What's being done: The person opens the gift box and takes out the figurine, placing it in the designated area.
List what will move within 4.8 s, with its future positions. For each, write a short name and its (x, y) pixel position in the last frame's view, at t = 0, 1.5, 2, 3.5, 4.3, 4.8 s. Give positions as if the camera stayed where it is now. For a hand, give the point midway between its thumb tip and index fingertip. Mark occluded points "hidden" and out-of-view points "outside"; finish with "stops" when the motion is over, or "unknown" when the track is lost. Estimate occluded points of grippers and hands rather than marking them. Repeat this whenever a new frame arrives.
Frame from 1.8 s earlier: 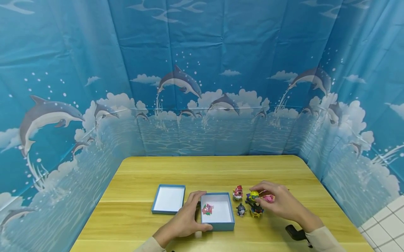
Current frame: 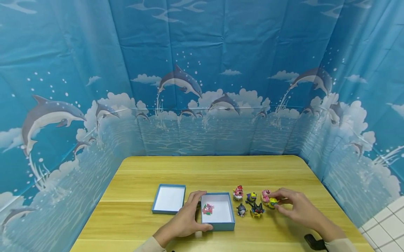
right hand: (276, 202) (276, 210) (276, 211) (262, 197) (233, 200) (222, 203)

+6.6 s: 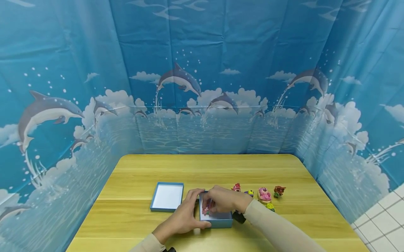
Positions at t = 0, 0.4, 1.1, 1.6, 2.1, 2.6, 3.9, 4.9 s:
small pink and green figurine: (207, 208) (208, 207) (214, 203) (218, 203) (222, 201) (225, 199) (237, 196) (247, 196)
right hand: (212, 212) (213, 211) (218, 207) (222, 205) (225, 203) (229, 200) (240, 198) (249, 197)

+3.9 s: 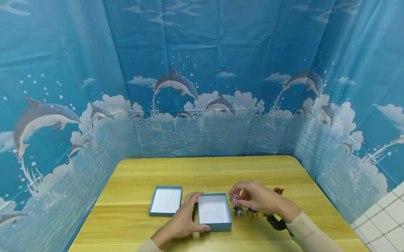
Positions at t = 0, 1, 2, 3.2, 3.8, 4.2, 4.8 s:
small pink and green figurine: (235, 198) (245, 198) (257, 199) (271, 199) (278, 200) (281, 202) (283, 206)
right hand: (237, 200) (247, 198) (259, 200) (272, 201) (279, 202) (283, 204) (285, 208)

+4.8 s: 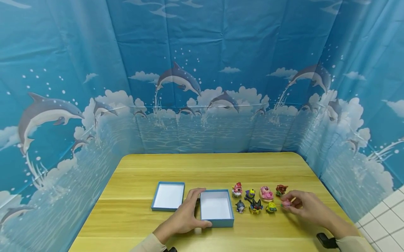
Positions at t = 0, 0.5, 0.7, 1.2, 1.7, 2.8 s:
right hand: (288, 206) (289, 207) (289, 207) (290, 208) (290, 208) (298, 202)

